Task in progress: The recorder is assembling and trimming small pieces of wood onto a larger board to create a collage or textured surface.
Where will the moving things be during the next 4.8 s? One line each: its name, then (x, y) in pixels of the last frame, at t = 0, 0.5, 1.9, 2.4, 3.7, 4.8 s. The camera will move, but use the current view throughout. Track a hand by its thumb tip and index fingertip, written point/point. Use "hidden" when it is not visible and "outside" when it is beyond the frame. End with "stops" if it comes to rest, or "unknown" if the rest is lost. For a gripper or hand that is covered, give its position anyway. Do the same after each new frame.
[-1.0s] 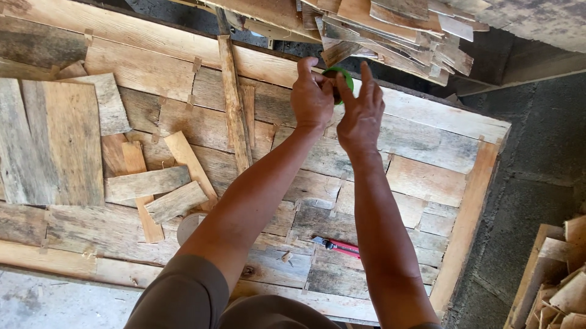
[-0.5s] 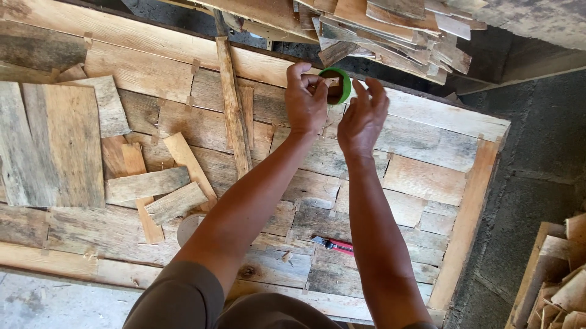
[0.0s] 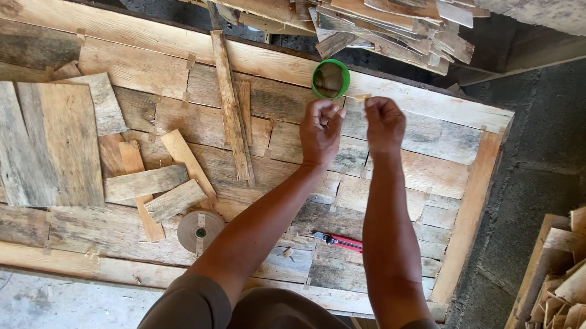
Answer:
small strip of brown paper tape: (357, 98) (343, 100) (347, 94) (348, 91) stops
left hand: (344, 113)/(332, 105) (348, 142)/(343, 119) (349, 136)/(343, 100) (352, 136)/(347, 101) (350, 131)/(347, 98) (349, 132)/(346, 96)
right hand: (365, 103)/(366, 103) (347, 97)/(350, 96) (345, 93)/(353, 89) (344, 90)/(357, 87) (348, 87)/(359, 85) (345, 85)/(359, 82)

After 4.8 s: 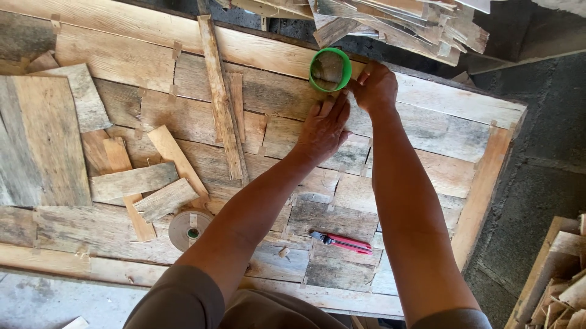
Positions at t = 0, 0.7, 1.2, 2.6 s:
small strip of brown paper tape: (350, 87) (353, 86) (353, 96) (292, 274)
left hand: (348, 135)/(346, 98) (327, 204)/(317, 171) (228, 301)/(223, 287) (166, 318)/(168, 313)
right hand: (346, 82)/(362, 80) (344, 94)/(365, 85) (357, 115)/(365, 97) (293, 285)/(288, 272)

